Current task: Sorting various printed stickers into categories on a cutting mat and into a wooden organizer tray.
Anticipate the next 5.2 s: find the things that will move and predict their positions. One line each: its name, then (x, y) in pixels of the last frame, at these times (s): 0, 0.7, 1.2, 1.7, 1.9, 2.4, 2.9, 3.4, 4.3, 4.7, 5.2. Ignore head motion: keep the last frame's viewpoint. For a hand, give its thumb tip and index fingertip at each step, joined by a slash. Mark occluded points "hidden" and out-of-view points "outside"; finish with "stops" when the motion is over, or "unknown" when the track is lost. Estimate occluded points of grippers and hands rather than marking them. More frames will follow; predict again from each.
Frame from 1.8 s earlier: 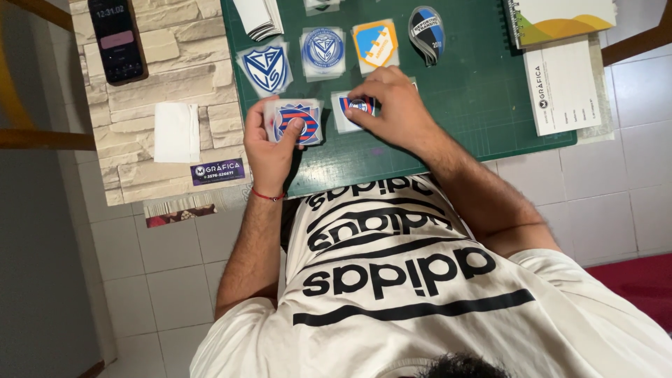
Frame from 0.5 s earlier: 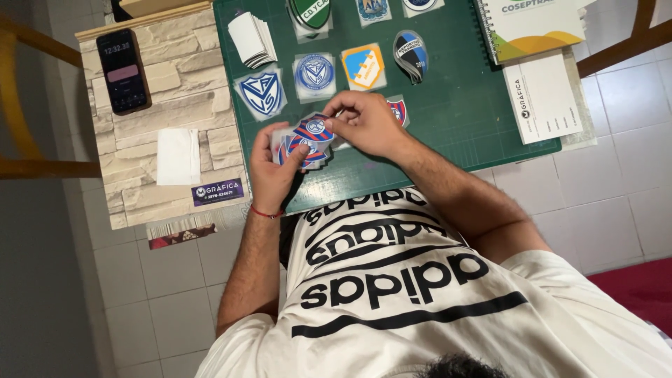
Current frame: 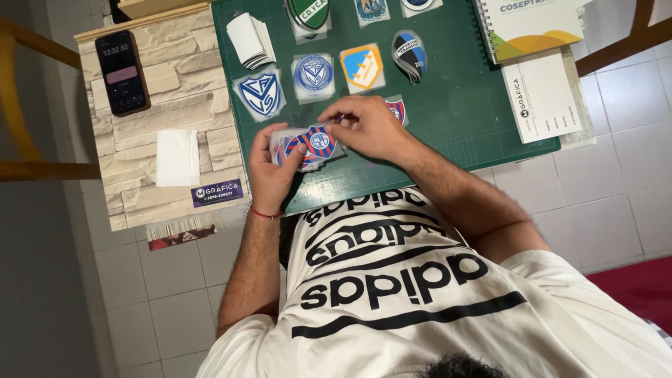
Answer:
stack of crest stickers: (298, 150) (289, 142) (290, 142) (293, 142) (290, 144) (297, 147) (297, 148) (286, 138) (290, 135) (294, 136) (297, 146)
red and blue striped shield sticker: (319, 141) (345, 110) (344, 127) (342, 124) (342, 124) (342, 124) (342, 124) (342, 124) hidden hidden hidden
red and blue striped shield sticker: hidden (290, 140) (291, 141) (294, 140) (293, 141) (297, 138) (305, 128) (346, 94) (347, 126) (342, 136) (342, 136)
red and blue striped shield sticker: hidden hidden hidden hidden hidden hidden hidden (287, 136) (291, 134) (295, 135) (314, 132)
left hand: (303, 147)/(283, 124) (288, 139)/(266, 124) (292, 138)/(271, 124) (294, 139)/(273, 125) (292, 140)/(271, 127) (305, 149)/(276, 124) (310, 153)/(277, 120) (299, 145)/(268, 123) (302, 145)/(272, 122) (306, 147)/(274, 120) (314, 155)/(282, 125)
right hand: (327, 127)/(320, 118) (359, 93)/(357, 85) (359, 111)/(353, 107) (330, 127)/(332, 118) (312, 161)/(317, 137) (317, 138)/(319, 125) (328, 127)/(328, 118) (363, 82)/(366, 79) (363, 108)/(358, 108) (333, 122)/(333, 113) (324, 121)/(325, 114)

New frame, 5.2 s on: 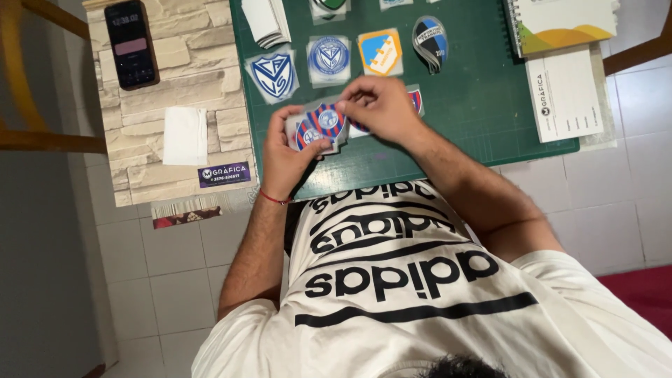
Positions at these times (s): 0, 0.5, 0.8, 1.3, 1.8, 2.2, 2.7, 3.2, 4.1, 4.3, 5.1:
red and blue striped shield sticker: (329, 119) (364, 108) (361, 115) (362, 114) (360, 117) (359, 120) (357, 123) (357, 123) hidden hidden hidden
red and blue striped shield sticker: (309, 134) (310, 134) (311, 135) (312, 133) (312, 133) (325, 125) (360, 95) (374, 101) (362, 112) (362, 112) (366, 103)
red and blue striped shield sticker: hidden hidden hidden hidden hidden hidden (312, 131) (312, 132) (312, 132) (311, 132) (338, 126)
left hand: (326, 142)/(296, 109) (326, 138)/(298, 111) (326, 138)/(298, 111) (326, 139)/(299, 111) (325, 138)/(294, 108) (318, 136)/(288, 109) (325, 137)/(298, 112) (325, 137)/(299, 112) (325, 137)/(299, 112) (325, 136)/(299, 112) (313, 129)/(307, 111)
right hand: (340, 108)/(341, 101) (374, 96)/(378, 87) (376, 104)/(372, 88) (373, 106)/(373, 90) (331, 143)/(331, 116) (346, 128)/(345, 109) (365, 109)/(359, 87) (382, 103)/(372, 78) (370, 117)/(377, 85) (372, 118)/(378, 88) (350, 133)/(352, 125)

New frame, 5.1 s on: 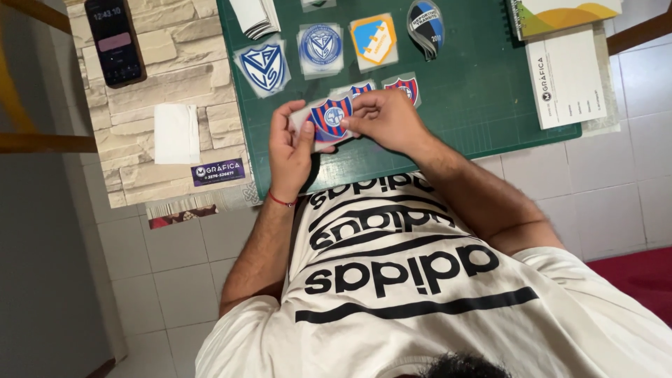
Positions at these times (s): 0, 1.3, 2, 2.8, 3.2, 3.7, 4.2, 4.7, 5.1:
stack of crest stickers: (313, 127) (335, 107) (358, 127) (365, 126) (366, 124) (363, 125) (358, 125) (365, 126) (365, 125)
red and blue striped shield sticker: (332, 118) hidden (355, 98) stops
purple A.J.A. shield sticker: hidden (340, 103) (373, 120) (457, 81) (452, 86) (451, 83) (451, 83) hidden hidden
purple A.J.A. shield sticker: hidden hidden hidden (368, 123) (368, 122) (370, 123) (388, 116) (457, 80) (453, 83)
left hand: (306, 121)/(299, 103) (319, 111)/(306, 99) (359, 133)/(347, 111) (356, 134)/(343, 117) (357, 134)/(344, 116) (359, 134)/(343, 110) (361, 136)/(344, 111) (361, 137)/(346, 116) (361, 137)/(346, 116)
right hand: (344, 124)/(346, 116) (354, 115)/(358, 98) (384, 128)/(389, 99) (469, 78)/(473, 63) (461, 83)/(476, 65) (385, 131)/(393, 106) (400, 119)/(406, 96) (468, 79)/(476, 69) (463, 81)/(473, 71)

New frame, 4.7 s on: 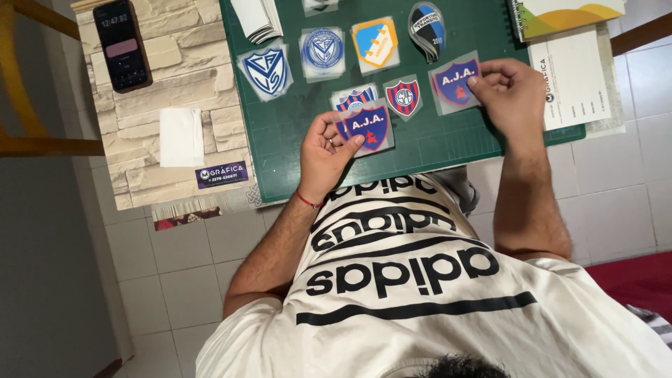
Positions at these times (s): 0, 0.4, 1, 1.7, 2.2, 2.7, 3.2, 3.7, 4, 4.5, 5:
stack of crest stickers: (365, 128) (365, 127) (365, 129) (352, 131) (358, 130) (358, 132) (358, 131) (360, 132) (363, 131) (444, 85) (447, 91)
purple A.J.A. shield sticker: (366, 127) (367, 127) (367, 128) (379, 127) (465, 76) (455, 85) (452, 86) (453, 86) (453, 86) hidden hidden
right hand: (468, 81)/(476, 71) (463, 82)/(474, 73) (449, 87)/(456, 75) (397, 129)/(403, 109) (473, 82)/(484, 68) (472, 75)/(481, 65) (467, 81)/(477, 71) (394, 131)/(394, 117) (384, 138)/(384, 120) (461, 95)/(468, 73) (464, 99)/(474, 76)

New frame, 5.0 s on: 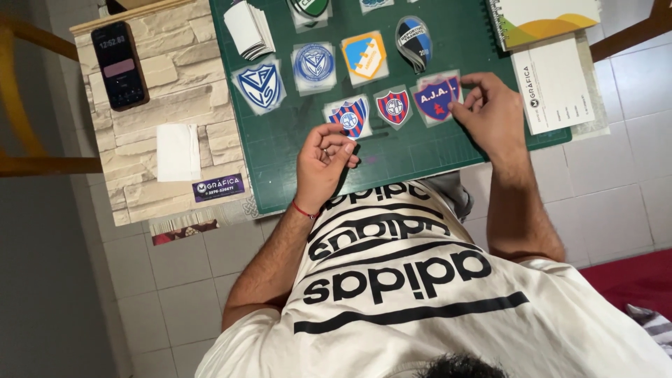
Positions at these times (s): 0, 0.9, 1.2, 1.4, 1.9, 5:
left hand: (350, 145)/(342, 128) (350, 145)/(342, 126) (350, 145)/(342, 126) (350, 145)/(342, 126) (355, 149)/(349, 133) (345, 117)/(344, 106)
right hand: (453, 107)/(461, 85) (451, 108)/(456, 92) (452, 107)/(456, 91) (453, 108)/(456, 92) (446, 80)/(449, 65) unknown

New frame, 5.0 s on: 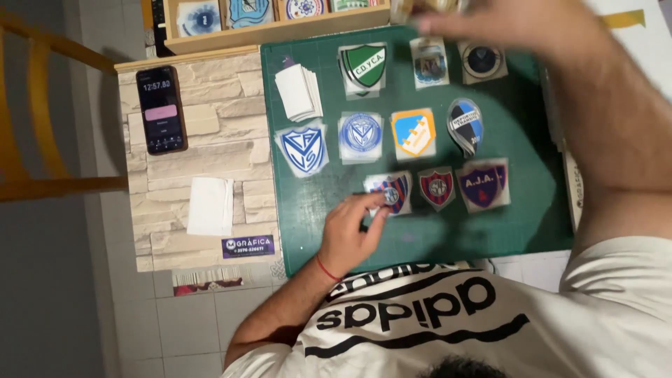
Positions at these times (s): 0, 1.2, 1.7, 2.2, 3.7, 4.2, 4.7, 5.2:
brown and gold sticker: hidden (398, 211) (343, 199) (334, 205) (339, 203) stops
spiral notebook: (595, 131) (595, 131) (595, 131) (595, 131) (595, 131) (595, 131) (601, 118) (603, 112)
left hand: (386, 212)/(385, 199) (386, 214)/(380, 199) (333, 204)/(325, 190) (329, 210)/(311, 185) (372, 250)/(346, 197) (372, 252)/(342, 196) (371, 250)/(344, 197) (374, 250)/(348, 197)

